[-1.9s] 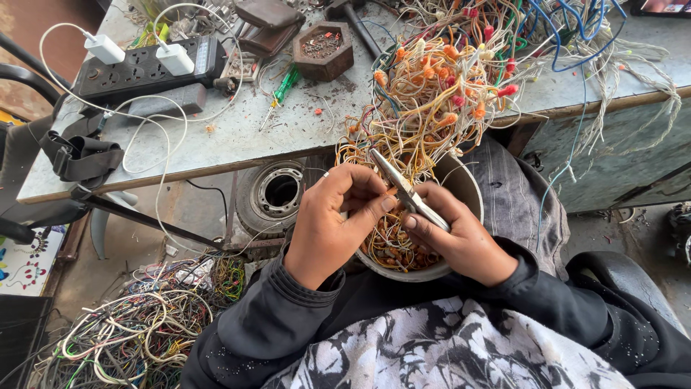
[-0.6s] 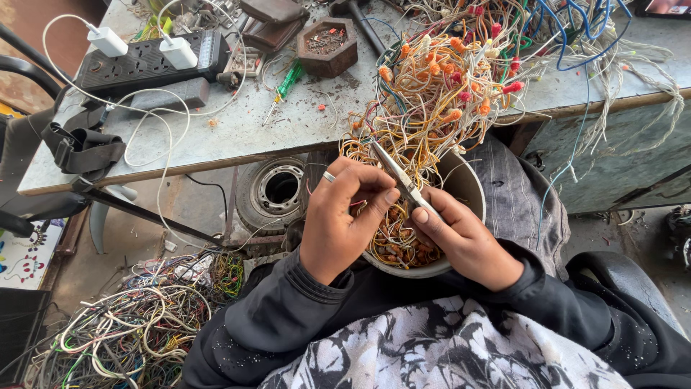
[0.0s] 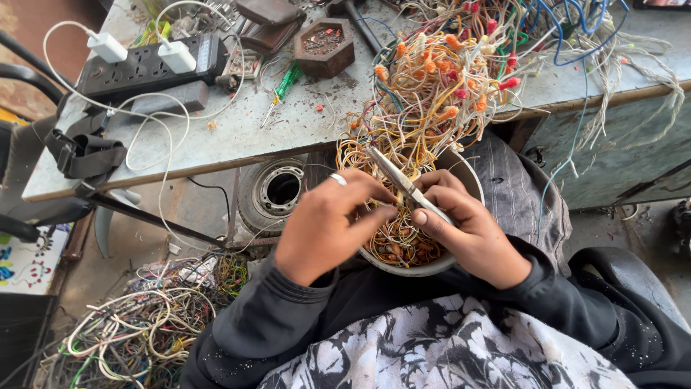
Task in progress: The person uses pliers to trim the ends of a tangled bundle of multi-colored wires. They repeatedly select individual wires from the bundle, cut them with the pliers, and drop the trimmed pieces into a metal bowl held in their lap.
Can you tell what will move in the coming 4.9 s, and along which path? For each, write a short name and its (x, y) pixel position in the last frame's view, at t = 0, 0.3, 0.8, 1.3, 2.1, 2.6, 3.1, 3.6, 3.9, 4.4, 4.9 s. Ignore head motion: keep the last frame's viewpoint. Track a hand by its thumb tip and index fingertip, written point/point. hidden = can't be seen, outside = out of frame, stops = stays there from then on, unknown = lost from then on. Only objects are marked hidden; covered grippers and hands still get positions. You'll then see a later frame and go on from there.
metal long-nose pliers: (408, 188) (424, 178) (492, 155) (407, 183) (395, 191) (397, 192) (405, 193) (416, 198) (412, 191) (403, 194) (416, 189)
tangled bundle of multi-colored wires: (432, 95) (432, 95) (462, 79) (449, 89) (436, 88) (433, 89) (429, 89) (426, 89) (425, 88) (437, 87) (437, 87)
left hand: (389, 210)/(388, 196) (367, 148)/(369, 134) (461, 112)/(458, 101) (350, 116)/(344, 99) (379, 182)/(369, 170) (385, 194)/(375, 180) (387, 203)/(376, 188) (394, 208)/(385, 194) (386, 198)/(380, 182) (366, 197)/(368, 187) (357, 103)/(358, 90)
right hand: (419, 217)/(417, 214) (442, 204)/(420, 207) (488, 195)/(473, 182) (428, 211)/(400, 192) (417, 225)/(388, 209) (417, 223)/(387, 206) (418, 213)/(407, 205) (406, 235)/(400, 215) (409, 218)/(406, 215) (411, 219)/(416, 217) (426, 213)/(420, 213)

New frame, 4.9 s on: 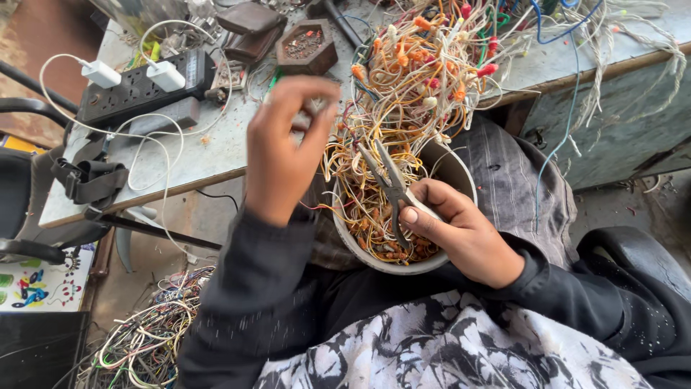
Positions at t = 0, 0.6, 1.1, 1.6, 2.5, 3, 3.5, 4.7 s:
metal long-nose pliers: (397, 190) (398, 187) (386, 198) (388, 195) (397, 197) (404, 188) (440, 177) (391, 195)
tangled bundle of multi-colored wires: (419, 84) (423, 87) (420, 91) (406, 94) (391, 99) (394, 96) (420, 81) (404, 95)
left hand: (328, 113)/(326, 100) (353, 108)/(343, 101) (356, 181)/(347, 172) (360, 196)/(354, 183) (366, 206)/(359, 196) (375, 229)/(376, 207) (385, 101)/(381, 76) (342, 164)/(335, 144)
right hand: (409, 214)/(404, 214) (411, 207)/(393, 199) (400, 215)/(383, 217) (408, 213)/(386, 203) (394, 228)/(394, 216) (410, 212)/(414, 212) (441, 204)/(433, 209) (407, 215)/(393, 212)

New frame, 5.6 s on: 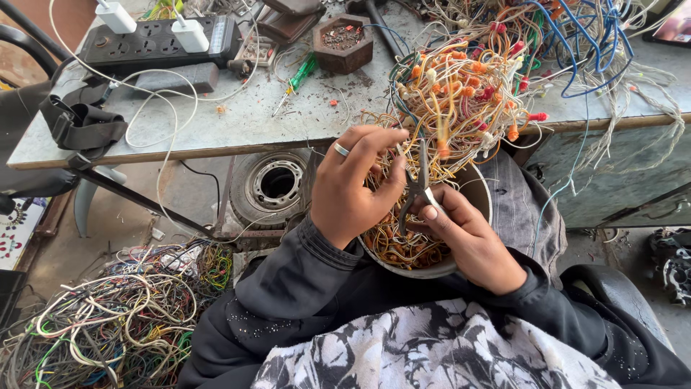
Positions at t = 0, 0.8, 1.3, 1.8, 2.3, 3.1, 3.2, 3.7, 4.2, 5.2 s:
metal long-nose pliers: (419, 187) (432, 198) (409, 198) (406, 199) (407, 198) (420, 197) (418, 199) (459, 217) (455, 224) (436, 224)
tangled bundle of multi-colored wires: (456, 104) (479, 89) (465, 104) (451, 114) (447, 113) (446, 110) (453, 106) (453, 106) (471, 88) (471, 97)
left hand: (398, 159)/(401, 133) (470, 136)/(479, 126) (376, 176)/(366, 164) (394, 206)/(391, 190) (393, 206)/(389, 192) (378, 193)/(374, 182) (379, 202)/(379, 192) (403, 164)/(425, 155) (464, 148)/(465, 104) (412, 125)/(427, 119)
right hand: (432, 209)/(415, 202) (438, 206)/(415, 192) (423, 222)/(408, 219) (415, 224)/(404, 216) (418, 222)/(404, 221) (412, 222)/(410, 225) (420, 223)/(413, 219) (459, 237)/(440, 229) (459, 245)/(435, 232) (440, 247)/(421, 232)

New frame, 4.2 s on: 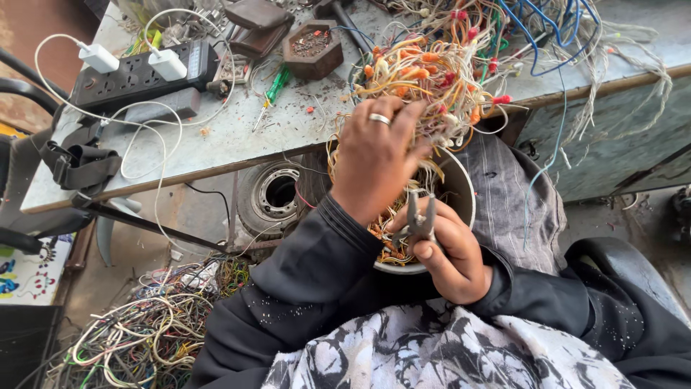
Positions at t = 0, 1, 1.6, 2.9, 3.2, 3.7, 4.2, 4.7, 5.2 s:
metal long-nose pliers: (420, 226) (404, 227) (404, 219) (380, 203) (377, 205) (373, 206) stops
tangled bundle of multi-colored wires: (424, 86) (426, 95) (417, 94) (402, 105) (403, 105) (401, 109) (394, 108) stops
left hand: (427, 147)/(419, 103) (373, 130)/(385, 123) (400, 162)/(388, 140) (355, 185)/(350, 178) (358, 202)/(353, 192) (352, 209)/(347, 200) (345, 212)/(338, 201) (345, 216)/(339, 200) (342, 215)/(336, 205)
right hand: (423, 248)/(404, 235) (409, 250)/(391, 237) (408, 244)/(389, 229) (387, 232)/(370, 221) (387, 229)/(365, 213) (385, 228)/(367, 205) (386, 226)/(367, 209) (387, 223)/(368, 216) (388, 222)/(369, 214)

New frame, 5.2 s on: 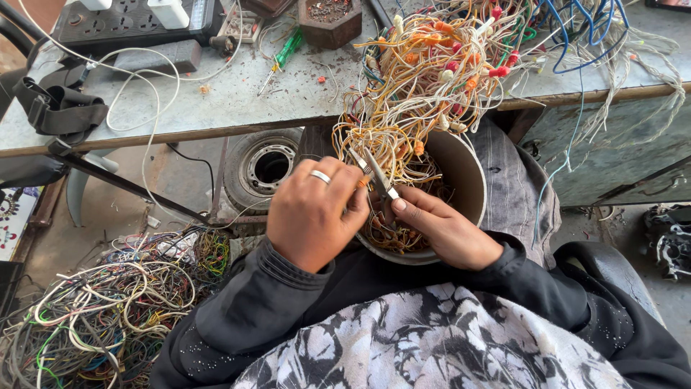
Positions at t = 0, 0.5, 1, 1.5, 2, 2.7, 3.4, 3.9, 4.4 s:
metal long-nose pliers: (383, 186) (386, 183) (393, 184) (392, 185) (426, 160) (424, 156) (406, 172) (384, 192) (382, 186)
left hand: (361, 189)/(356, 178) (371, 191)/(367, 180) (379, 194)/(370, 179) (380, 196)/(367, 186) (383, 209)/(381, 193) (405, 153)/(388, 152) (365, 154)/(363, 142) (346, 137)/(338, 128) (355, 160)/(352, 145)
right hand: (401, 204)/(379, 193) (400, 206)/(382, 194) (401, 200)/(391, 210) (415, 197)/(402, 188) (425, 184)/(428, 170) (426, 184)/(434, 172) (413, 196)/(417, 183) (397, 210)/(395, 199) (398, 204)/(395, 194)

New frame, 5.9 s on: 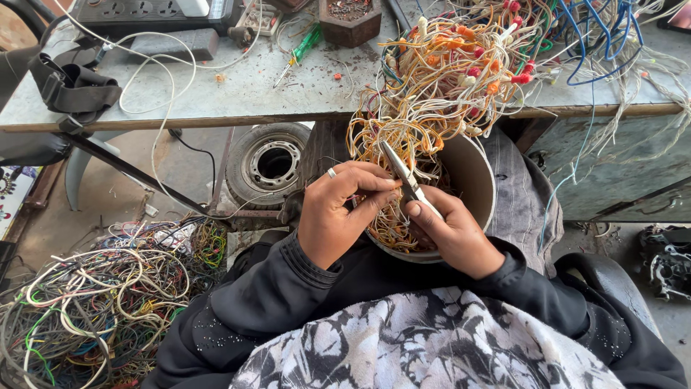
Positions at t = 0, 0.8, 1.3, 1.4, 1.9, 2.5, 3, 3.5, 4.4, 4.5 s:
metal long-nose pliers: (409, 186) (433, 163) (444, 157) (445, 155) (445, 157) (429, 169) (412, 183) (398, 187) (402, 183) (391, 191)
left hand: (393, 194)/(386, 186) (396, 180)/(412, 164) (414, 153)/(422, 133) (405, 153)/(422, 135) (391, 147)/(407, 125) (406, 149)/(404, 134) (378, 125)/(367, 118) (385, 158)/(377, 148) (360, 160)/(353, 154) (357, 157)/(349, 151)
right hand: (412, 205)/(406, 214) (435, 187)/(436, 174) (443, 185)/(448, 171) (444, 185)/(449, 172) (444, 186)/(448, 175) (429, 199)/(438, 187) (416, 208)/(420, 196) (405, 213)/(403, 190) (406, 205)/(410, 194) (400, 215)/(402, 204)

